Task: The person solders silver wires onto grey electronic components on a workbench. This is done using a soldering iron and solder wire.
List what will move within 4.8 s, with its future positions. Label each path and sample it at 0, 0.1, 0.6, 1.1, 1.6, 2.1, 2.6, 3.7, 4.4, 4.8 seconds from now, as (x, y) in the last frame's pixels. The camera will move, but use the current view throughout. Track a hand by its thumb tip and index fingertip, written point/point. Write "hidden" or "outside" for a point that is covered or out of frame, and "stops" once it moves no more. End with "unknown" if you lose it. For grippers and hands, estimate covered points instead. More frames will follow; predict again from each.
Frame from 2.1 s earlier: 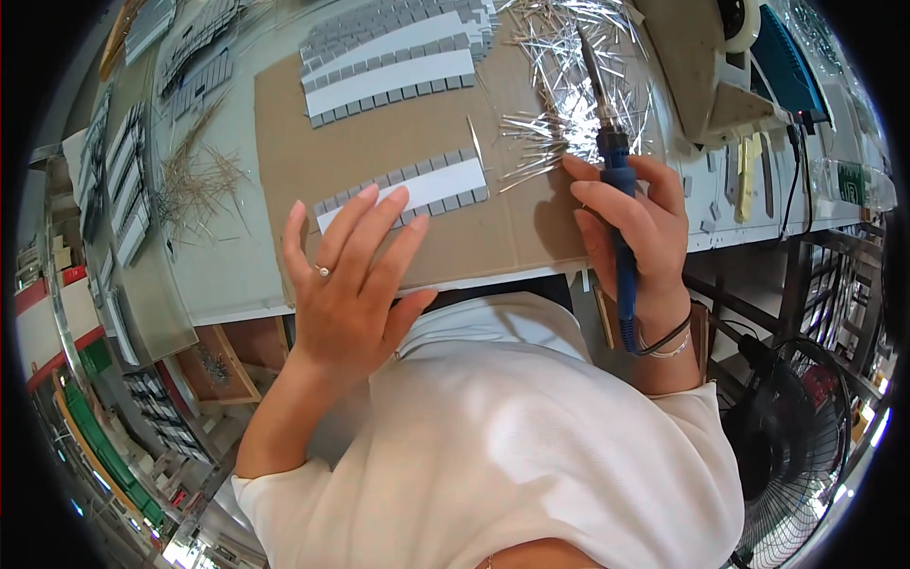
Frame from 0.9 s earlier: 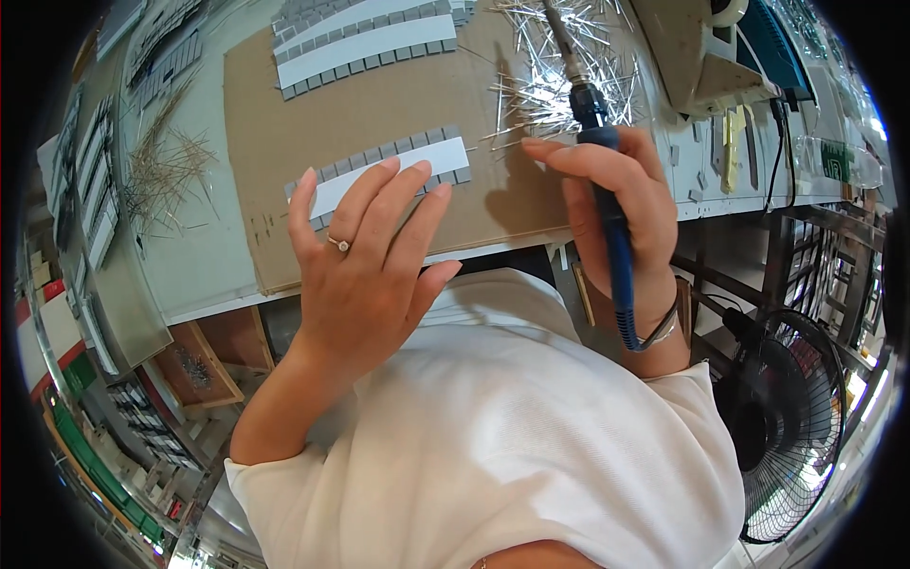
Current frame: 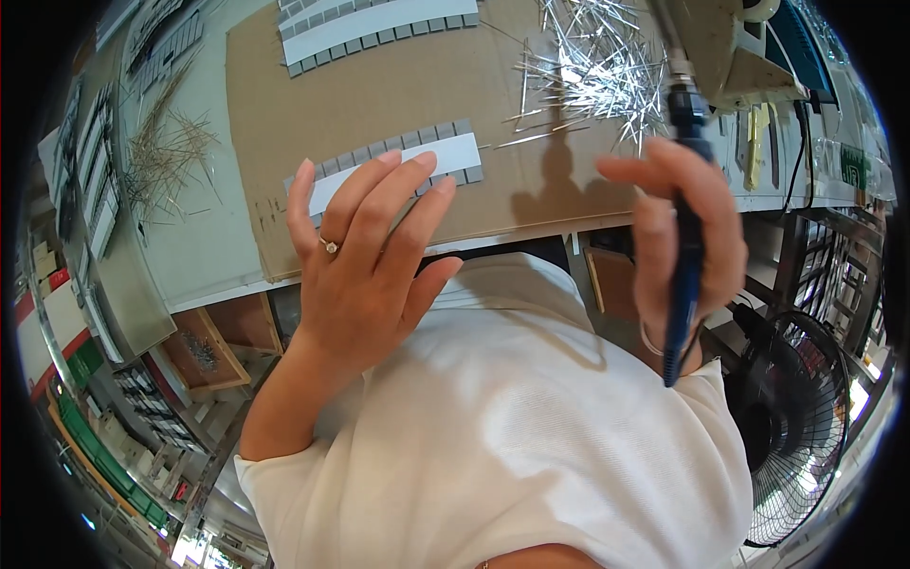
blue soldering iron: (690, 142) (724, 152) (682, 257) (640, 251) (638, 242) (720, 206) (625, 207) (531, 223) (498, 229) (489, 234)
grey component strip with white tape: (387, 169) (388, 168) (401, 166) (400, 168) (396, 166) (372, 181) stops
thin copper-coloured wire: hidden hidden hidden hidden hidden hidden (204, 209) (253, 228) (273, 213) (279, 219)
left hand: (455, 252)/(442, 188) (456, 251)/(439, 185) (464, 250)/(450, 183) (468, 251)/(451, 182) (466, 250)/(450, 183) (257, 251)/(238, 223) (256, 263)/(220, 219) (308, 289)/(276, 229) (304, 271)/(267, 221) (300, 275)/(280, 222)
right hand: (624, 195)/(648, 141) (687, 228)/(703, 142) (684, 300)/(733, 264) (631, 299)/(676, 260) (642, 278)/(682, 247) (760, 238)/(765, 212) (656, 227)/(681, 201) (548, 254)/(597, 213) (511, 269)/(562, 217) (501, 274)/(557, 223)

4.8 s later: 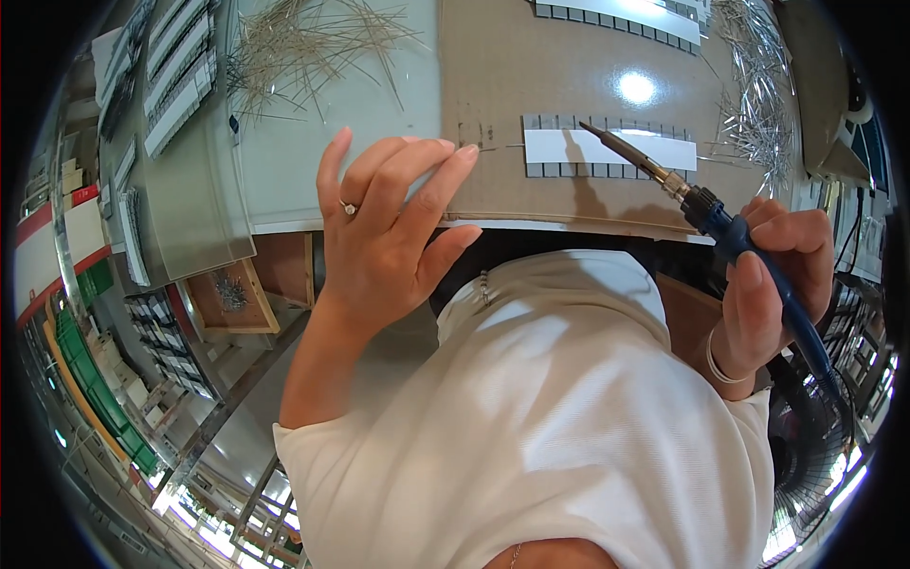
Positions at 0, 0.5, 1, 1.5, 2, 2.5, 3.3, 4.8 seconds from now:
blue soldering iron: (727, 230) (690, 233) (649, 243) (876, 218) (816, 223) (790, 170) (782, 189) (834, 242)
grey component strip with white tape: (611, 148) (611, 148) (611, 148) (611, 148) (611, 148) (578, 160) outside hidden
grey component strip with white tape: (619, 10) (619, 10) (619, 10) (619, 10) (619, 10) (619, 10) (619, 10) (613, 147)
flat silver wire: (719, 156) (719, 156) (719, 156) (719, 156) (719, 156) (704, 173) outside hidden
thin copper-coloured wire: (469, 151) (480, 147) (481, 147) (484, 147) (465, 148) (444, 148) hidden hidden
left hand: (478, 219)/(466, 154) (494, 227)/(475, 153) (502, 222)/(482, 153) (518, 224)/(497, 149) (576, 226)/(545, 129) (575, 231)/(576, 189) outside (628, 242)/(632, 173)
right hand: (746, 262)/(766, 236) (703, 277)/(734, 239) (646, 297)/(691, 255) (887, 281)/(865, 266) (792, 217)/(799, 210) (757, 183)/(766, 169) (746, 199)/(766, 183) (835, 296)/(835, 234)

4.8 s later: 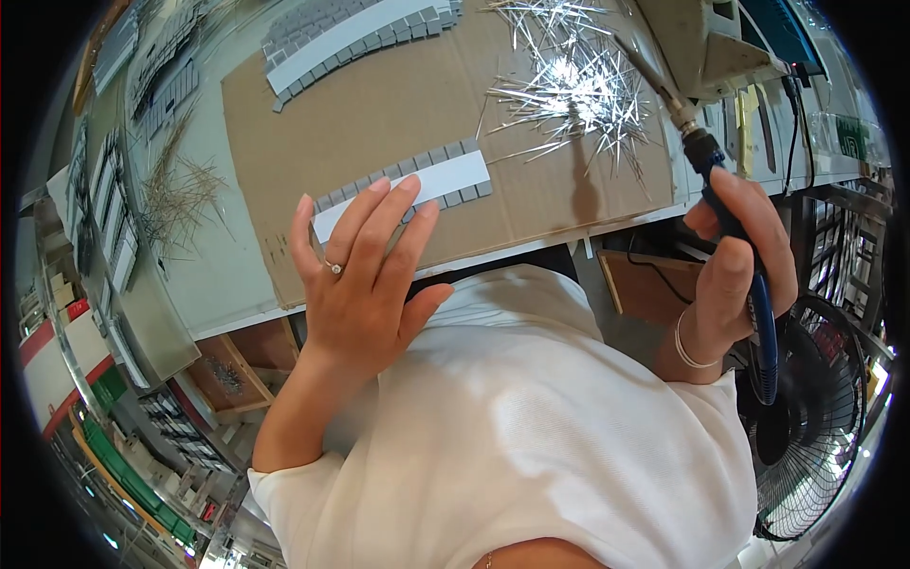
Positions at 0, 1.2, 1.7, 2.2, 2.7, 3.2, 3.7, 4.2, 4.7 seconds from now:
blue soldering iron: (714, 179) (694, 192) (665, 238) (631, 242) (675, 230) (653, 243) (624, 241) (711, 195) (627, 214)
left hand: (446, 278)/(426, 212) (477, 247)/(458, 186) (473, 246)/(452, 186) (459, 247)/(437, 195) (468, 251)/(452, 184) (472, 249)/(458, 183) (473, 250)/(458, 184) (260, 264)/(246, 240) (273, 268)/(250, 238)
right hand: (727, 261)/(723, 165) (712, 223)/(723, 167) (684, 267)/(711, 240) (631, 281)/(660, 247) (682, 278)/(716, 234) (668, 268)/(698, 239) (636, 281)/(664, 247) (738, 225)/(744, 207) (670, 238)/(683, 211)

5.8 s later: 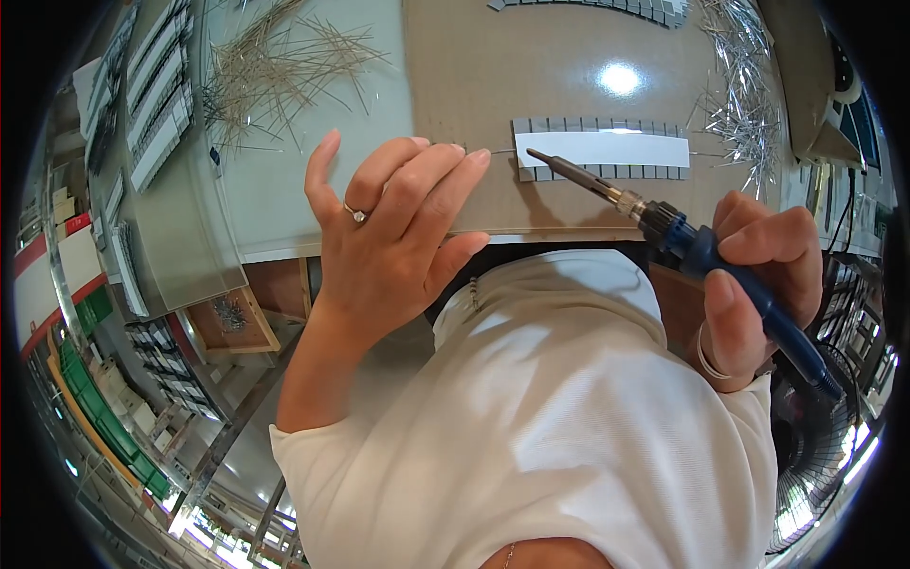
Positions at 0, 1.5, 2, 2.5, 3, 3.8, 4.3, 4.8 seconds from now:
blue soldering iron: (691, 245) (795, 194) (799, 215) (778, 183) (776, 186) (804, 221) (807, 216) (798, 215)
grey component strip with white tape: (603, 149) (582, 169) (586, 166) (591, 214) outside outside stops
flat silver wire: (714, 155) (701, 193) (709, 188) (702, 25) outside hidden hidden hidden
thin copper-coloured wire: (466, 152) (424, 159) (432, 160) hidden hidden hidden hidden hidden
left hand: (491, 234)/(475, 160) (573, 253)/(571, 188) (566, 247)/(558, 191) (534, 194)/(561, 183) outside outside (448, 62)/(452, 23) (558, 24)/outside
right hand: (705, 284)/(737, 248) (758, 200)/(774, 203) (763, 225)/(780, 223) (749, 189)/(759, 173) (748, 196)/(764, 184) (771, 239)/(787, 224) (780, 236)/(790, 219) (775, 233)/(779, 223)

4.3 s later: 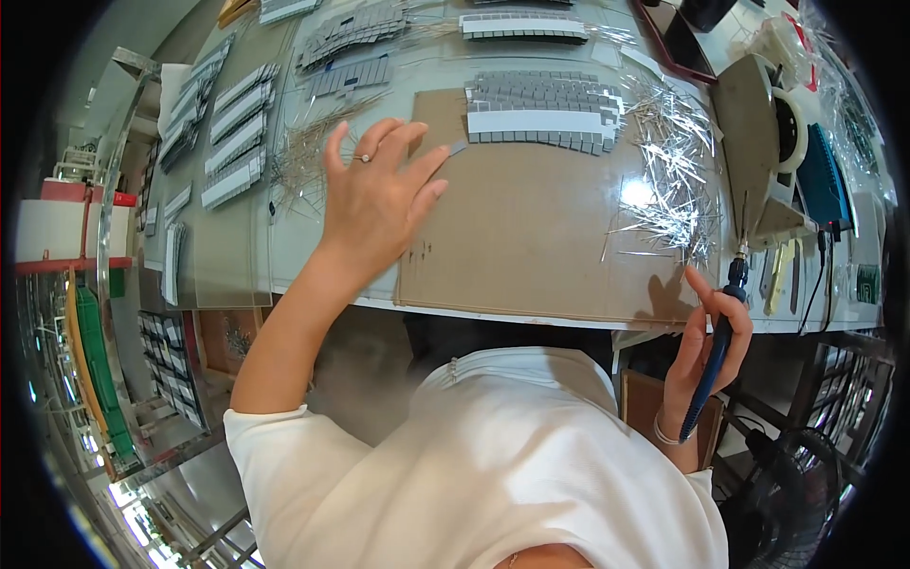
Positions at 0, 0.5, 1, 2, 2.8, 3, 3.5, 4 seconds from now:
blue soldering iron: (734, 292) (722, 292) (731, 289) (734, 289) (737, 297) (733, 289) (733, 287) (722, 273)
grey component strip with white tape: (536, 122) (542, 123) (543, 144) (534, 247) (534, 247) (534, 247) (534, 247) (541, 278)
grey component strip with white tape: hidden hidden hidden (549, 123) (563, 197) (558, 215) stops
grey component strip with white tape: hidden hidden hidden hidden (556, 158) (555, 169) (554, 183) (554, 183)
grey component strip with white tape: hidden hidden hidden hidden (549, 117) (549, 117) (547, 143) (543, 144)
small grey chip: (456, 148) hidden hidden hidden (422, 148) stops
left hand: (433, 182)/(439, 154) (513, 155)/(525, 124) (522, 168)/(547, 129) (465, 113)/(513, 85) (528, 251)/(540, 174) (530, 270)/(537, 190) (512, 244)/(517, 170) (508, 337)/(528, 284)
right hand: (703, 315)/(715, 298) (697, 313)/(701, 303) (708, 316)/(712, 298) (710, 312)/(718, 293) (713, 316)/(719, 302) (711, 310)/(716, 294) (710, 311)/(715, 296) (695, 298)/(695, 273)

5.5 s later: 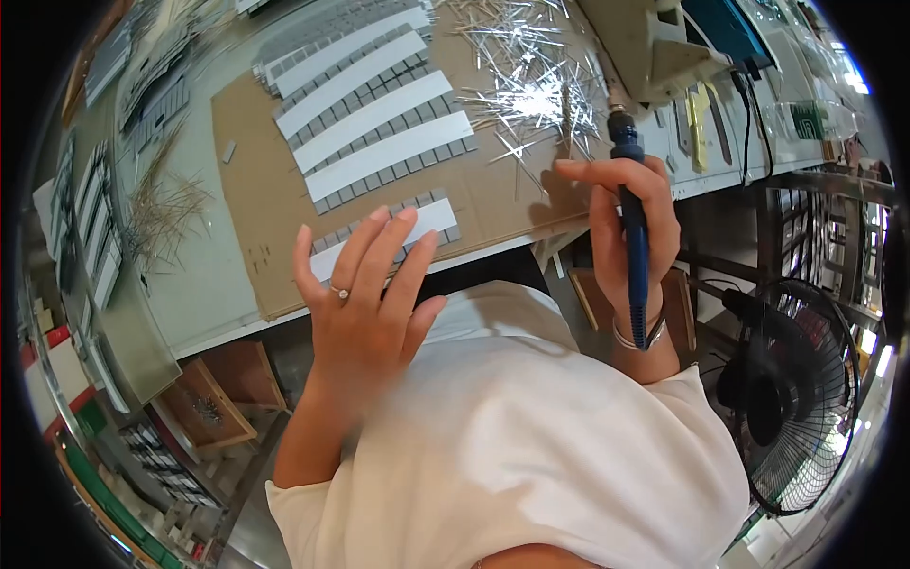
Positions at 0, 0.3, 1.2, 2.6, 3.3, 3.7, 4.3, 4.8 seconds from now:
blue soldering iron: (627, 154) (602, 156) (643, 165) (623, 236) (667, 231) (692, 205) (608, 220) (578, 229)
grey component strip with white tape: (382, 239) (392, 234) hidden (416, 210) (402, 215) (401, 225) stops
flat silver wire: (523, 162) (531, 162) (524, 189) (524, 189) hidden hidden hidden hidden
right hand: (605, 181)/(591, 170) (587, 191)/(569, 164) (588, 224)/(611, 172) (643, 256)/(663, 232) (700, 252)/(701, 227) (721, 213)/(716, 202) (645, 219)/(649, 207) (612, 239)/(620, 209)

